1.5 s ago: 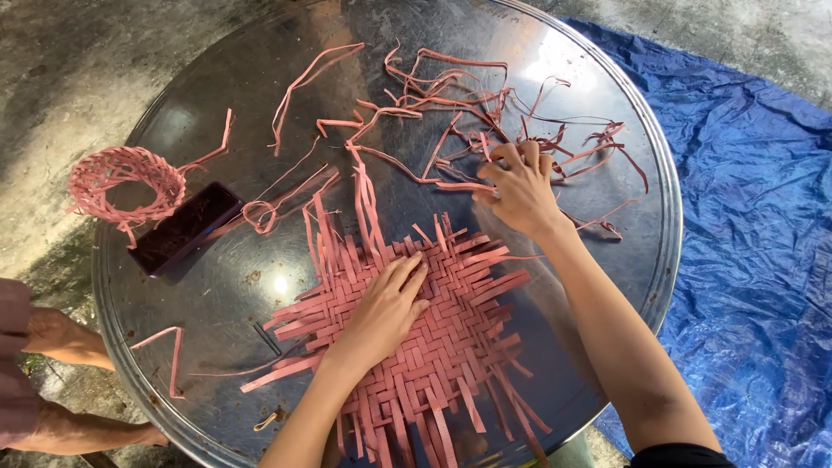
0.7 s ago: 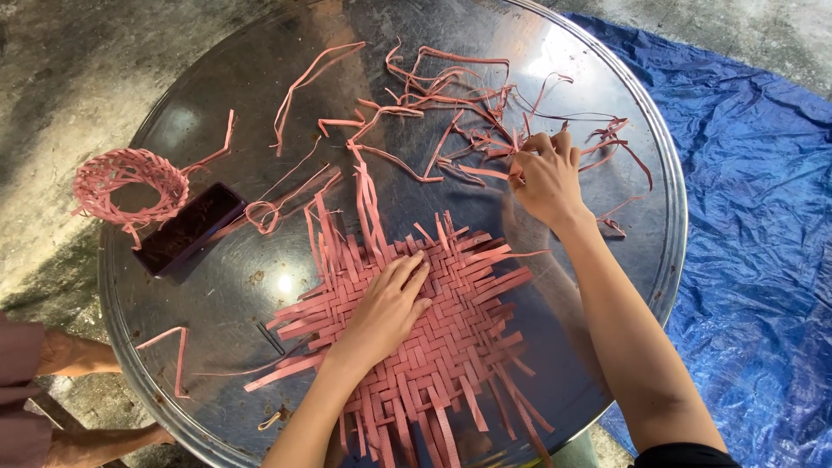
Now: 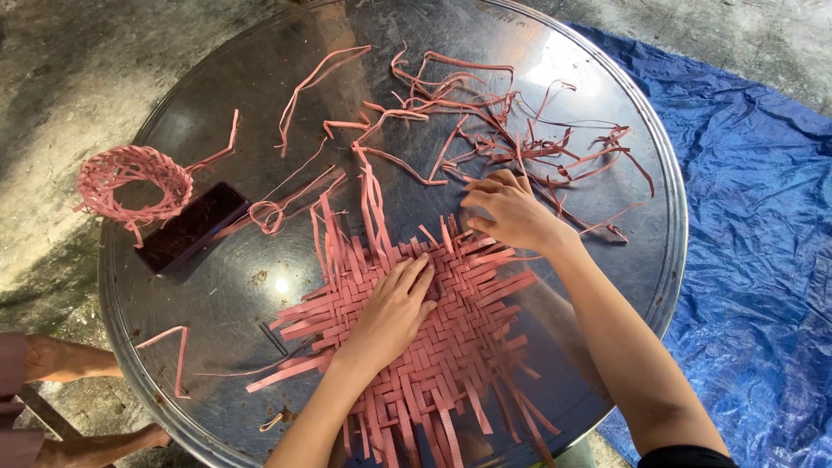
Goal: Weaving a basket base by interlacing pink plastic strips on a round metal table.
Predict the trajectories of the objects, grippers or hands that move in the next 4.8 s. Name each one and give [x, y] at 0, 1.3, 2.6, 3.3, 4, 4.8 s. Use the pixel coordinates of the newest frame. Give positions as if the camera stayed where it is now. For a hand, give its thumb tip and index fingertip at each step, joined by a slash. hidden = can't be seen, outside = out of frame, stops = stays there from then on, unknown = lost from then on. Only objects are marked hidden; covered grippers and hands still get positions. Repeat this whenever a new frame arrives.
short pink plastic strip: [374, 107] [375, 109] [423, 263] [422, 272] [415, 251] [403, 240]
left hand: [433, 306]/[431, 273] [439, 303]/[435, 265] [400, 266]/[418, 252] [411, 283]/[420, 273] [376, 260]/[388, 255] [359, 254]/[368, 242]
right hand: [470, 222]/[467, 208] [387, 148]/[377, 129] [430, 267]/[422, 269] [431, 262]/[451, 276] [451, 258]/[453, 260] [473, 235]/[446, 232]

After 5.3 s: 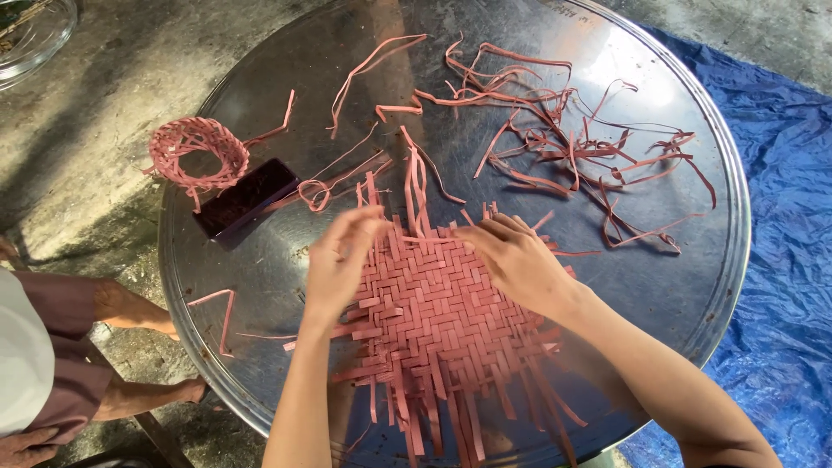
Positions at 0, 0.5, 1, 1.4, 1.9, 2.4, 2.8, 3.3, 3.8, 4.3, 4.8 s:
woven pink basket base: [445, 312] [445, 312] [443, 313] [444, 315] [449, 324] [453, 325] [455, 323] [457, 325] [458, 326] [452, 324] [450, 327]
short pink plastic strip: [426, 239] [414, 251] [410, 240] [400, 244] [402, 236] [390, 245] hidden hidden hidden hidden hidden
left hand: [373, 225]/[383, 210] [381, 243]/[370, 229] [376, 249]/[374, 237] [383, 248]/[378, 238] [406, 245]/[389, 228] [405, 247]/[381, 221] [397, 238]/[389, 239] [402, 248]/[388, 243] [396, 251]/[382, 246] [401, 273]/[372, 214] [409, 303]/[387, 260]
right hand: [469, 242]/[450, 239] [450, 248]/[440, 247] [439, 238]/[425, 240] [422, 241]/[410, 244] [426, 223]/[415, 214] [412, 207]/[408, 215] [421, 219]/[416, 220] [422, 227]/[419, 229] [413, 231]/[394, 209] [426, 260]/[417, 243] [425, 259]/[409, 247]

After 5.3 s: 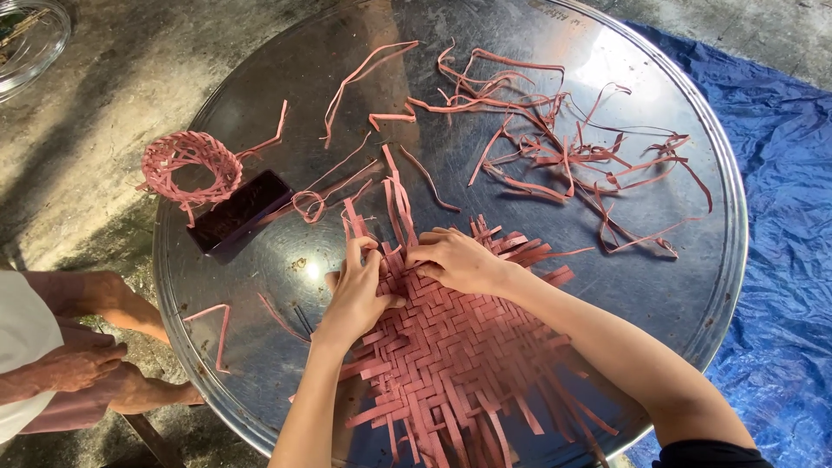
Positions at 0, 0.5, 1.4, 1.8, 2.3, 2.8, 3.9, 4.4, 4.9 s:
woven pink basket base: [449, 335] [449, 337] [433, 324] [431, 326] [429, 331] stops
left hand: [405, 309]/[384, 280] [401, 307]/[379, 267] [390, 260]/[402, 256] [388, 262]/[399, 260] [396, 257]/[404, 249] [410, 253]/[406, 254] [417, 282]/[407, 258] [414, 278]/[397, 239] [426, 271]/[436, 256]
right hand: [417, 270]/[405, 263] [425, 274]/[412, 266] [412, 235]/[407, 222] [414, 247]/[403, 236] [421, 258]/[417, 256] [433, 271]/[409, 265] [448, 262]/[443, 270] [454, 260]/[452, 254] [447, 252]/[448, 256]

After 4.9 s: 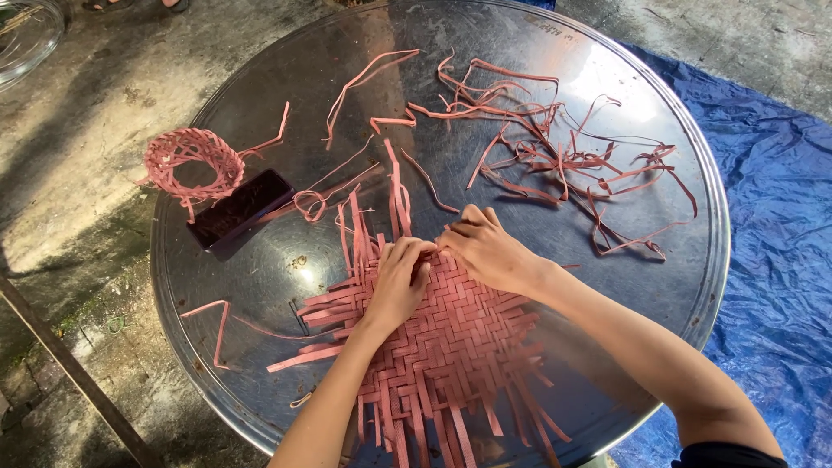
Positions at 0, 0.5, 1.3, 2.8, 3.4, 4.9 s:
left hand: [426, 268]/[436, 254] [427, 262]/[432, 251] [428, 261]/[437, 255] [422, 273]/[454, 246] [427, 268]/[458, 245] [430, 265]/[462, 247]
right hand: [448, 249]/[449, 253] [436, 221]/[435, 222] [449, 237]/[450, 229] [468, 220]/[459, 221] [459, 214]/[477, 227] [575, 153]/[570, 145]

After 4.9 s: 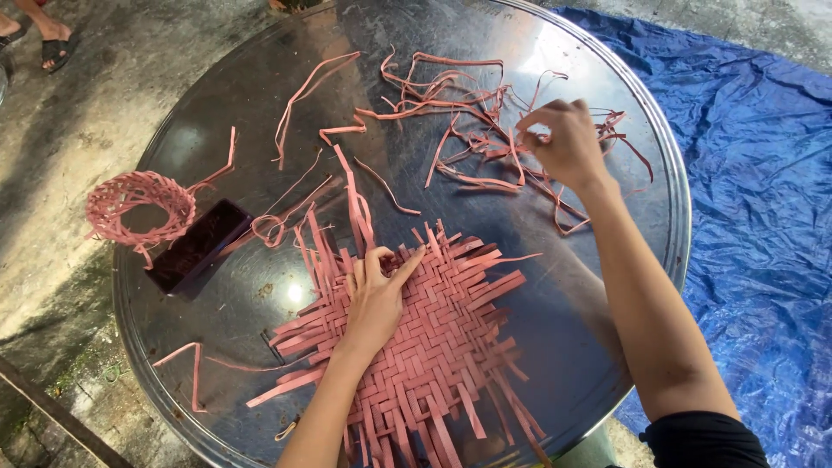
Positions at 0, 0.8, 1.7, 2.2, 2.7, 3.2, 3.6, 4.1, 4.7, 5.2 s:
folded pink plastic strip: [481, 182] [481, 182] [422, 218] [454, 183] [466, 172] hidden hidden hidden hidden hidden
thin pink plastic strip: hidden hidden hidden hidden hidden hidden [377, 114] [389, 134] [377, 174] [337, 262]
tangle of pink plastic strips: [517, 140] [516, 141] [535, 140] [535, 140] [535, 140] [535, 140] [535, 140] [522, 137] [518, 145] [518, 145]
left hand: [393, 275]/[423, 251] [384, 292]/[414, 247] [401, 277]/[413, 254] [401, 278]/[410, 254] [401, 278]/[411, 253] [408, 285]/[414, 266] [409, 285]/[410, 267] [425, 313]/[416, 277] [315, 283]/[323, 264] [335, 299]/[331, 271]
right hand: [523, 137]/[516, 129] [510, 119]/[505, 118] [457, 219]/[450, 215] [488, 198]/[488, 195] [496, 188]/[495, 179] [444, 179]/[445, 167] [402, 147]/[398, 123] [408, 137]/[407, 135] [386, 165]/[394, 161] [353, 256]/[361, 264]

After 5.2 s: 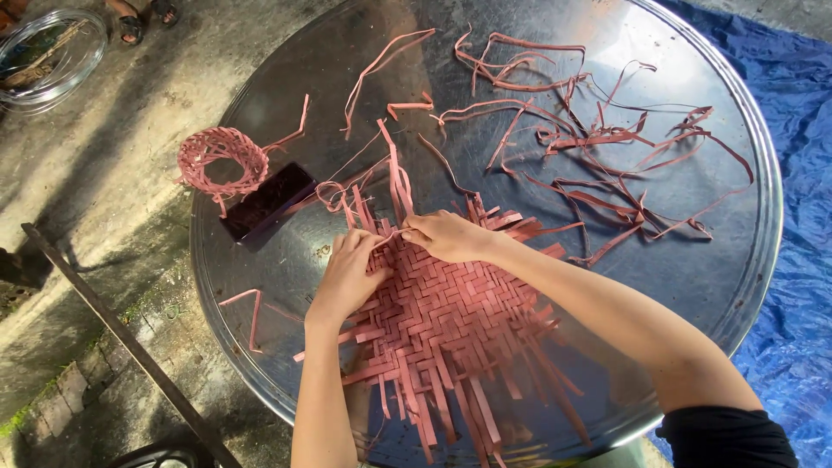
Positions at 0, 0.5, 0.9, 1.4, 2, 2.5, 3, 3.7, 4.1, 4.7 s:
woven pink basket base: [439, 306] [439, 306] [439, 306] [439, 306] [439, 306] [443, 312] [447, 313] [446, 315] [451, 318] [455, 319]
thin pink plastic strip: [391, 237] [396, 241] [399, 253] [390, 234] [393, 245] [396, 233] [394, 247] hidden hidden hidden
left hand: [384, 272]/[383, 245] [383, 279]/[382, 255] [385, 280]/[382, 259] [358, 241]/[343, 225] [372, 242]/[337, 227] [380, 253]/[357, 227] [386, 256]/[363, 228] [385, 257]/[365, 238] [384, 266]/[366, 260] [383, 267]/[363, 263]
right hand: [408, 233]/[413, 242] [411, 239]/[409, 248] [413, 245]/[406, 249] [411, 225]/[414, 245] [419, 234]/[437, 231] [417, 227]/[428, 230] [402, 248]/[407, 249] [393, 251]/[398, 254] [393, 260]/[394, 257] [396, 262]/[403, 267]

